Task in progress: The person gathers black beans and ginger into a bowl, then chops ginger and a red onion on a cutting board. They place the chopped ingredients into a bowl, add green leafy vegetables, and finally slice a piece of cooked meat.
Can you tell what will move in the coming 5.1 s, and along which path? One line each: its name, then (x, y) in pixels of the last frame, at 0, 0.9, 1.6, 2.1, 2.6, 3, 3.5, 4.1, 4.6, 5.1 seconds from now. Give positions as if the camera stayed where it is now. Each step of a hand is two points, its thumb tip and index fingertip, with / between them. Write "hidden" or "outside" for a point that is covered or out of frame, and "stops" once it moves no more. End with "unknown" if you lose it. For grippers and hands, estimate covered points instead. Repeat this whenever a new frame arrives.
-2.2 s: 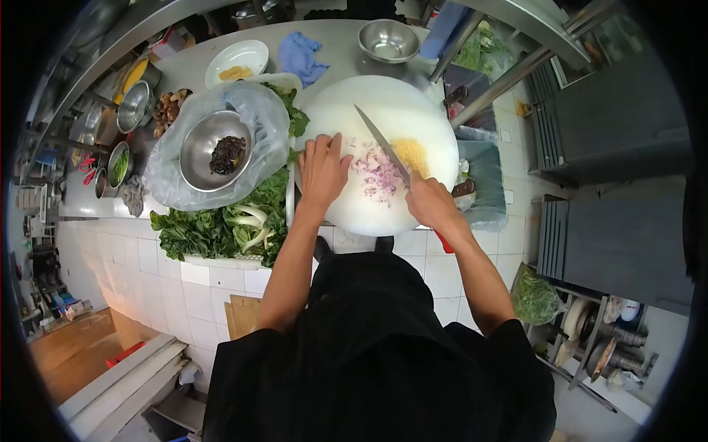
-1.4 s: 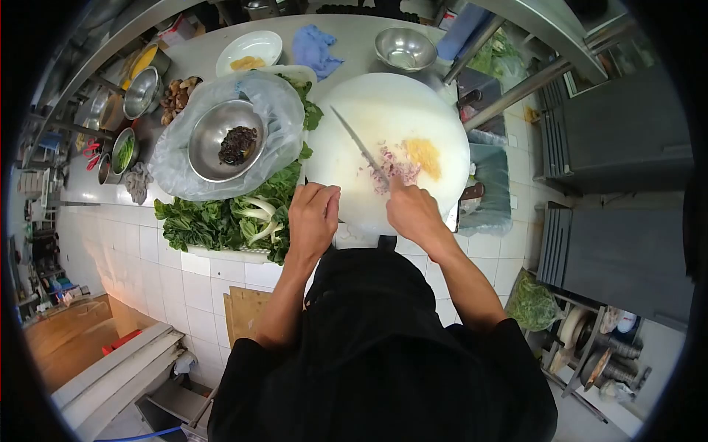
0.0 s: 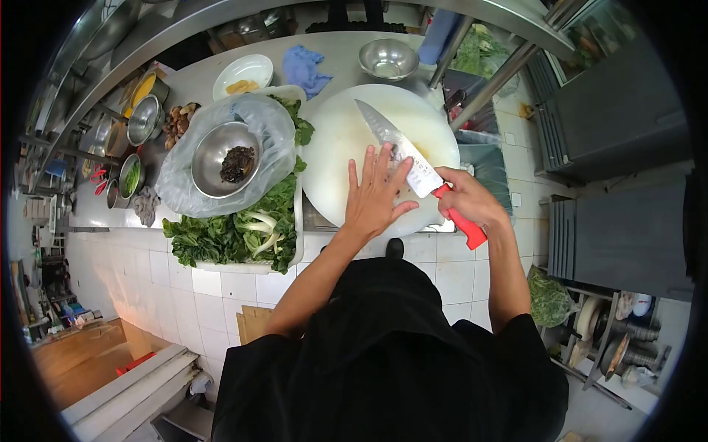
red-handled chef's knife: (412, 164) (393, 176) (456, 158) (443, 157) (417, 169) (447, 195) (461, 228) (420, 219) (388, 240) (393, 244)
chopped red onion and ginger: hidden (397, 162) (397, 162) (397, 162) (397, 162) (402, 179) (414, 192) (402, 187) hidden hidden
right hand: (444, 203)/(427, 186) (460, 189)/(464, 181) (494, 202)/(490, 187) (483, 197)/(478, 186) (468, 189)/(457, 178) (485, 241)/(479, 226) (477, 262)/(477, 269) (428, 256)/(432, 265) (391, 260)/(396, 265) (395, 265)/(402, 273)

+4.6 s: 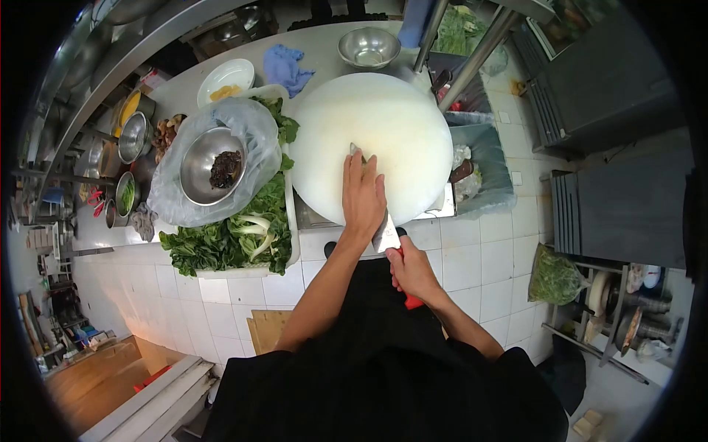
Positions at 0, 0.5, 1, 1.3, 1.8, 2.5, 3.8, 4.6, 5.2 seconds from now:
red-handled chef's knife: (384, 230) (389, 233) (265, 178) (407, 122) (448, 185) (377, 238) (419, 106) (400, 120) (366, 130)
steel bowl with black beans: (214, 166) (214, 166) (214, 166) (214, 166) (214, 166) (214, 166) (214, 166) (216, 165) (178, 266)
chopped red onion and ginger: hidden hidden hidden (219, 168) (219, 168) (219, 168) (219, 168) (220, 170) (179, 267)
left hand: (379, 178)/(373, 159) (376, 171)/(376, 163) (194, 140)/(191, 135) (183, 137)/(182, 134) (194, 131)/(192, 105) (373, 185)/(339, 151) (175, 129)/(178, 115) (197, 191)/(198, 205) (170, 302)/(175, 296)
right hand: (389, 251)/(395, 255) (393, 256)/(401, 263) (295, 179)/(311, 180) (452, 136)/(461, 137) (474, 213)/(477, 220) (396, 258)/(408, 261) (472, 137)/(471, 120) (449, 128)/(448, 109) (412, 131)/(408, 115)

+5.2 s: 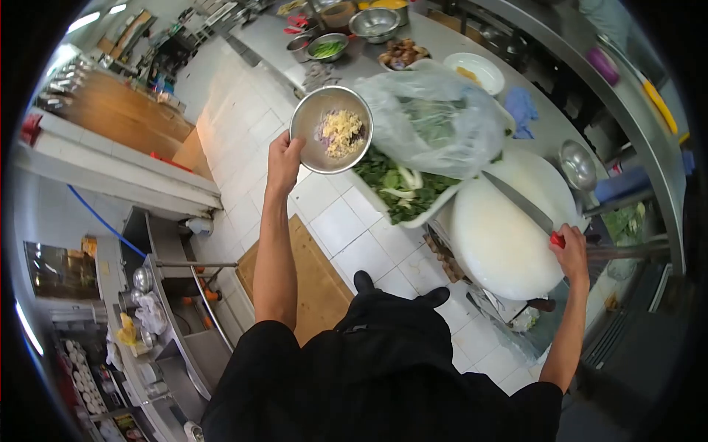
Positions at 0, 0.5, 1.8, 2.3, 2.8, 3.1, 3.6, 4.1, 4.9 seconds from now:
steel bowl with black beans: (332, 129) (276, 222) (309, 209) (309, 207) (311, 208) (314, 207) (313, 203) stops
chopped red onion and ginger: (340, 131) (273, 221) (304, 201) stops
empty steel bowl: hidden hidden (386, 129) (386, 129) (377, 127) (390, 136) (436, 174) (384, 167) (324, 147)
left hand: (301, 140)/(307, 142) (253, 230)/(259, 228) (287, 205)/(288, 209) (286, 202)/(284, 206) (289, 200)/(290, 204) (291, 201)/(292, 204) (290, 198)/(292, 201) stops
right hand: (554, 246)/(562, 235) (542, 244)/(551, 237) (426, 163)/(426, 163) (422, 154)/(422, 156) (382, 113)/(385, 113) (390, 126)/(391, 127) (439, 176)/(447, 177) (380, 174)/(385, 172) (336, 146)/(339, 144)

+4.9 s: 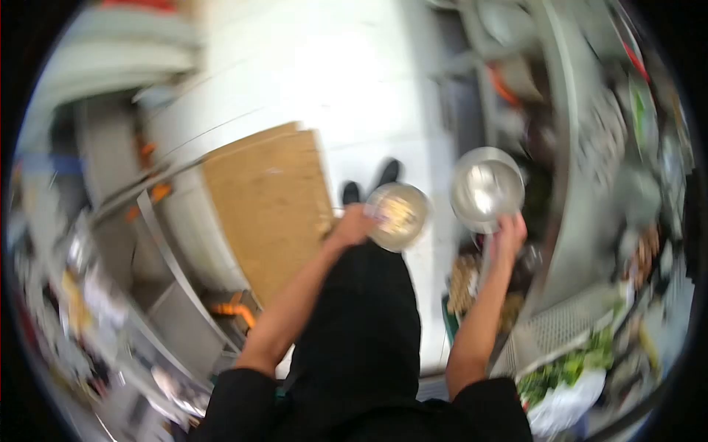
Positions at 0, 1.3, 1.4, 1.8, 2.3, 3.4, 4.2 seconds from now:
steel bowl with black beans: (396, 217) (207, 275) (211, 263) (300, 203) (427, 180) (487, 185) (228, 247)
chopped red onion and ginger: (395, 217) (208, 278) (213, 267) (297, 202) (422, 177) hidden hidden
empty steel bowl: (487, 190) (81, 288) stops
handful of chopped green vegetables: hidden hidden hidden hidden hidden (478, 182) (224, 250)
left hand: (382, 220)/(380, 219) (212, 291)/(216, 284) (215, 280)/(221, 275) (280, 218)/(286, 215) (406, 181)/(402, 182) (466, 183)/(457, 185) (213, 267)/(218, 260)
right hand: (502, 212)/(504, 201) (107, 308)/(110, 301) (148, 265)/(155, 262) (491, 208)/(494, 197) (531, 182)/(542, 177) (515, 188)/(519, 183) (246, 223)/(232, 214)

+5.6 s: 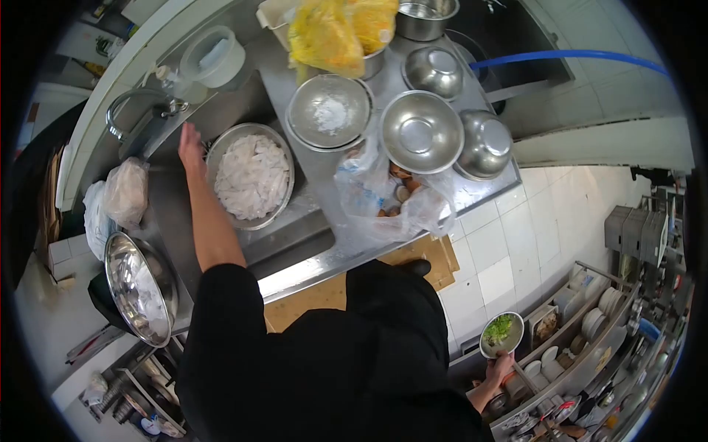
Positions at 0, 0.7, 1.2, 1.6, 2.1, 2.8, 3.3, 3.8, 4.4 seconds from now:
steel bowl with black beans: (501, 335) (534, 326) (562, 326) (602, 311) (617, 282) (617, 270) (613, 302) (573, 356) (514, 422)
handful of chopped green vegetables: (498, 329) (535, 320) (563, 321) (602, 309) (616, 282) (617, 268) (614, 299) (575, 352) (518, 418)
empty white plate: hidden hidden hidden hidden hidden hidden (585, 321) (565, 344) (509, 414)
left hand: (197, 132)/(191, 125) (317, 144)/(293, 137) (572, 213)/(584, 192) (604, 300)/(595, 298) (615, 265)/(607, 267) (617, 254)/(609, 251) (614, 299)/(609, 296) (574, 354)/(576, 347) outside/(492, 441)
right hand: (499, 350)/(504, 341) (533, 340)/(535, 333) (560, 337)/(561, 331) (599, 318)/(600, 311) (577, 329)/(577, 327) (583, 329)/(582, 329) (583, 319)/(577, 323) (562, 341)/(554, 345) (511, 406)/(503, 408)

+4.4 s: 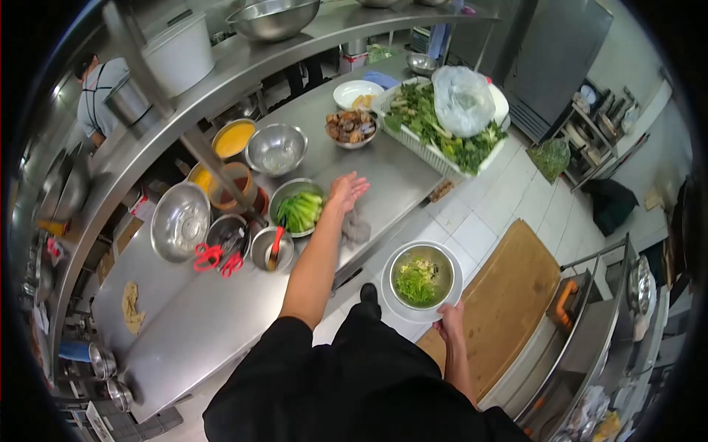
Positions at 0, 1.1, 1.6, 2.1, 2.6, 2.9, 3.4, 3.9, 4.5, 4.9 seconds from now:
steel bowl with black beans: (421, 276) (348, 141) stops
handful of chopped green vegetables: (415, 286) (344, 148) stops
empty white plate: (421, 284) (360, 153) stops
clear plastic bag of greens: (462, 101) (462, 101) (462, 101) (462, 101) (462, 101) (462, 101) (462, 101) (455, 104) (443, 105) (443, 105)
left hand: (354, 172)/(356, 174) (303, 118)/(308, 119) (370, 95)/(365, 94) (368, 89)/(362, 89) (393, 145)/(393, 144) (385, 287)/(387, 277) (424, 339)/(405, 327) (398, 264)/(387, 270) (488, 251)/(474, 254) (483, 270)/(478, 270)
right hand: (441, 309)/(440, 295) (385, 164)/(381, 164) (420, 202)/(418, 205) (496, 213)/(493, 217) (506, 170)/(504, 171) (506, 162)/(504, 164) (501, 149)/(497, 158) (486, 152)/(486, 157) (487, 154)/(489, 163) (541, 208)/(537, 207)

